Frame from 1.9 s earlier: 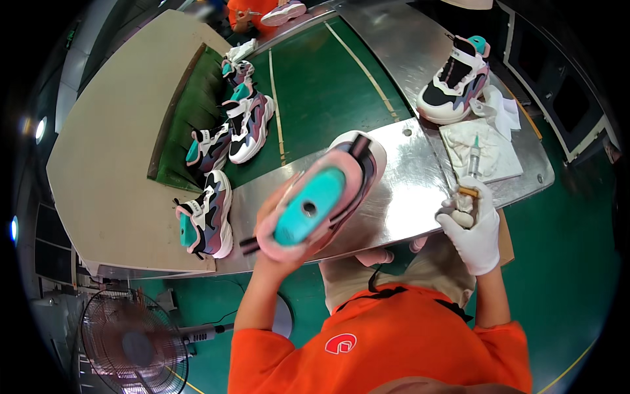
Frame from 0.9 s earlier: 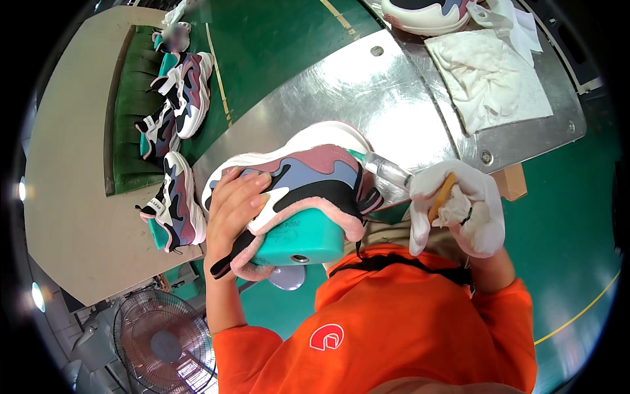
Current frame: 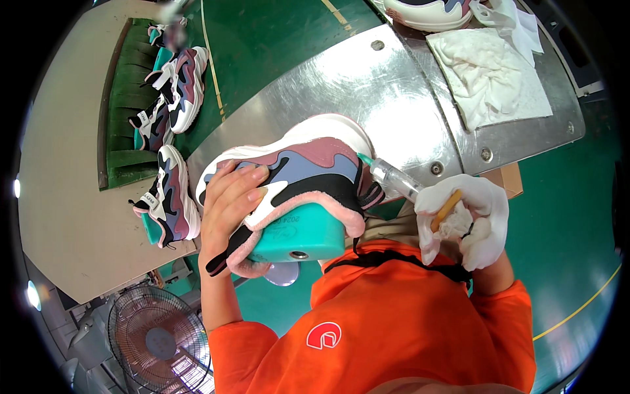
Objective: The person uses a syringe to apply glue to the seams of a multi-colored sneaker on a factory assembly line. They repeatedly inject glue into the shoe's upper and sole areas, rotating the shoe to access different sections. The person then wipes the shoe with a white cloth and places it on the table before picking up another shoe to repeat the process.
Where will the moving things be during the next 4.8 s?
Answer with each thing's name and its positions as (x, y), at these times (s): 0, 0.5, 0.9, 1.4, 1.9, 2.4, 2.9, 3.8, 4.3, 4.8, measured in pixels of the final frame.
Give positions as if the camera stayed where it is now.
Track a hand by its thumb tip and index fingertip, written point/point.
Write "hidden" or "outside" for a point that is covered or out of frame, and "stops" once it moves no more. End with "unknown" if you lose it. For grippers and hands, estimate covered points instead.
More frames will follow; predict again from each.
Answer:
multi-colored sneaker on teal last: (288, 185) (250, 101) (241, 20) (228, 12) (228, 12) (228, 12) (214, 29) (209, 60) stops
multi-colored sneaker on teal last: (427, 12) (427, 12) (427, 12) outside outside (286, 169) (271, 161) (273, 165) (290, 168) (289, 168)
glue syringe with green tip: (397, 180) (468, 82) (478, 102) (478, 96) (482, 90) (387, 67) outside outside (259, 125) (234, 136)
left hand: (268, 227)/(258, 190) (235, 124)/(206, 104) outside/(211, 15) outside outside (265, 218)/(262, 215) (272, 223)/(264, 219) (276, 219)/(274, 218) (266, 216)/(269, 209) (269, 216)/(269, 210)
right hand: (451, 271)/(417, 207) (438, 177)/(465, 113) (420, 164)/(460, 117) (423, 156)/(460, 108) (452, 139)/(468, 101) (454, 155)/(416, 72) (240, 48)/(229, 15) (438, 42)/(442, 2) (261, 106)/(293, 119) (218, 95)/(256, 132)

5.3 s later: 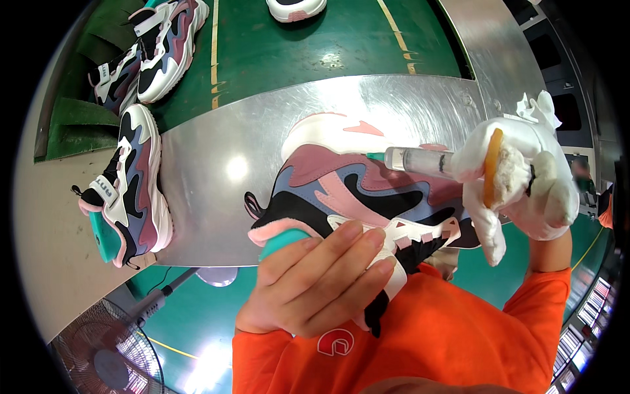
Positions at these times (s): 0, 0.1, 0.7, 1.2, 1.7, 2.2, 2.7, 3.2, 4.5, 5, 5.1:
multi-colored sneaker on teal last: (359, 195) (359, 195) (372, 197) (376, 198) (389, 202) (399, 203) (405, 207) (403, 213) (419, 217) (449, 190) (452, 181)
glue syringe with green tip: (420, 162) (427, 163) (448, 171) (469, 177) (482, 181) (517, 193) (521, 202) (517, 207) (536, 237) (510, 210) (506, 205)
left hand: (364, 264)/(379, 259) (361, 264)/(379, 258) (364, 261)/(378, 257) (358, 258)/(377, 253) (355, 252)/(371, 249) (362, 252)/(370, 248) (361, 261)/(367, 255) (375, 279)/(382, 278) (402, 280)/(400, 277) (417, 252)/(423, 214) (416, 236)/(426, 188)
right hand: (521, 176)/(482, 134) (528, 180)/(488, 132) (550, 190)/(512, 143) (554, 179)/(537, 156) (549, 187)/(537, 171) (597, 225)/(533, 199) (584, 237)/(530, 207) (562, 244)/(524, 214) (562, 286)/(533, 257) (496, 295)/(511, 234) (491, 291)/(509, 230)

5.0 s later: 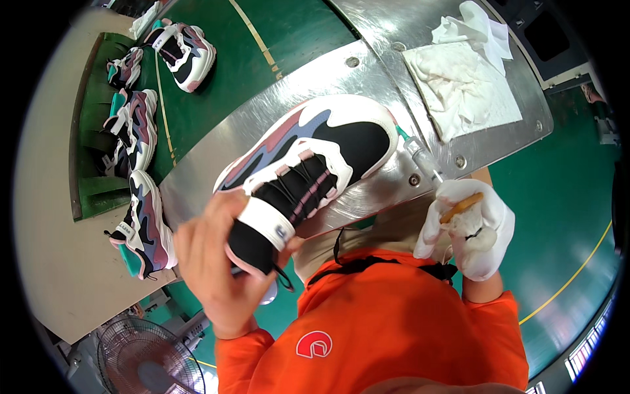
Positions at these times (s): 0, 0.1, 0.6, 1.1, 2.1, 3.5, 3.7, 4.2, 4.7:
multi-colored sneaker on teal last: (300, 169) (298, 160) (276, 138) (277, 135) (295, 201) (289, 218) (292, 220) (281, 218) (284, 219)
glue syringe with green tip: (423, 160) (419, 155) (406, 143) (410, 135) (453, 117) (472, 77) (464, 76) (342, 175) (289, 209)
left hand: (295, 235)/(241, 201) (283, 221)/(231, 182) (226, 155)/(211, 121) (221, 127)/(212, 116) (274, 245)/(276, 228) (291, 262)/(300, 266) (293, 267)/(302, 274) (292, 268)/(300, 271) (299, 275)/(305, 280)
right hand: (441, 275)/(435, 190) (434, 271)/(432, 185) (415, 262)/(415, 192) (434, 262)/(425, 177) (524, 163)/(479, 125) (475, 124)/(472, 87) (467, 126)/(467, 87) (436, 216)/(399, 162) (373, 359)/(305, 219)

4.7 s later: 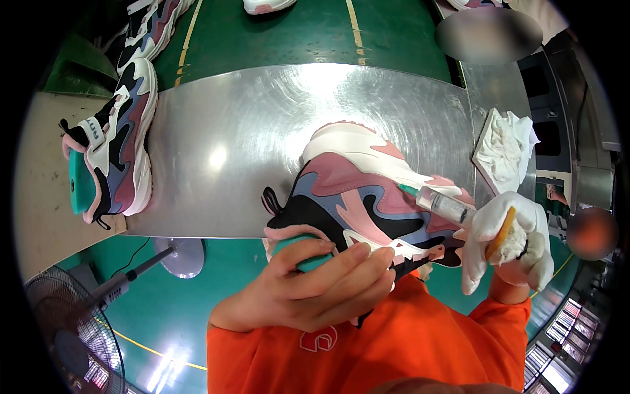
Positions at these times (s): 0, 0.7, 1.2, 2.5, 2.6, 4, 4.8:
multi-colored sneaker on teal last: (362, 207) (361, 209) (377, 207) (388, 207) (388, 207) (419, 195) (399, 203)
glue syringe with green tip: (446, 207) (445, 213) (485, 115) (429, 32) (426, 30) (535, 158) (397, 35)
left hand: (360, 274)/(377, 280) (364, 274)/(377, 279) (364, 268)/(380, 272) (363, 259)/(385, 260) (363, 259)/(384, 260) (367, 246)/(399, 220) (369, 254)/(382, 240)
right hand: (540, 309)/(477, 223) (500, 321)/(472, 244) (506, 233)/(508, 163) (429, 128)/(433, 81) (423, 128)/(428, 87) (503, 191)/(526, 168) (403, 120)/(406, 92)

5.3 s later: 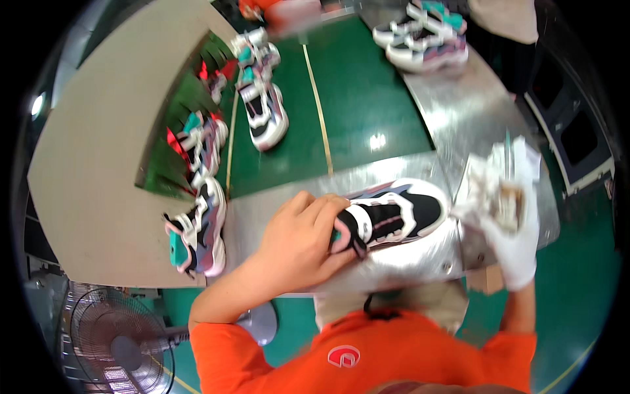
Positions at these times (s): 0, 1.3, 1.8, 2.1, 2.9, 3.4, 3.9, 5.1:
multi-colored sneaker on teal last: (384, 215) (367, 269) (366, 267) (361, 264) (408, 290) (394, 268) (374, 260) (364, 248)
glue syringe with green tip: (509, 167) (472, 234) (435, 240) (436, 215) (543, 178) (505, 235) (448, 225) (420, 215)
left hand: (352, 248)/(345, 210) (337, 229)/(336, 173) (350, 216)/(350, 162) (354, 218)/(357, 170) (424, 266)/(445, 192) (405, 224)/(412, 158) (375, 217)/(385, 164) (301, 175)/(304, 150)
right hand: (485, 221)/(502, 186) (480, 255)/(479, 227) (516, 360)/(465, 239) (525, 308)/(489, 210) (513, 219)/(531, 181) (554, 335)/(519, 237) (519, 331)/(484, 241) (481, 240)/(452, 233)

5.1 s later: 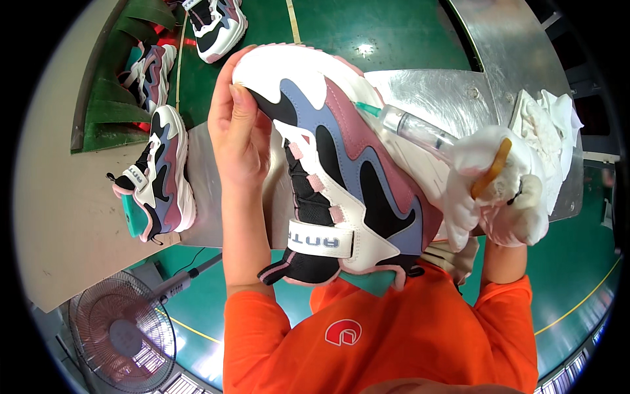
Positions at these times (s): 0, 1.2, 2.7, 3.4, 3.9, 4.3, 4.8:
multi-colored sneaker on teal last: (340, 172) (332, 173) (304, 177) (321, 178) (340, 191) (361, 191) (347, 137)
glue syringe with green tip: (420, 132) (470, 218) (464, 186) (464, 188) (456, 195) (471, 215) (528, 166)
left hand: (239, 82)/(247, 50) (232, 86)/(247, 62) (252, 237)/(264, 222) (286, 257)/(299, 240) (329, 280)/(333, 262) (356, 289)/(358, 270) (294, 224)/(328, 219)
right hand: (508, 189)/(462, 162) (531, 296)/(492, 236) (484, 288)/(468, 214) (462, 262)/(463, 215) (466, 261)/(454, 211) (463, 282)/(462, 235) (491, 223)/(515, 175)

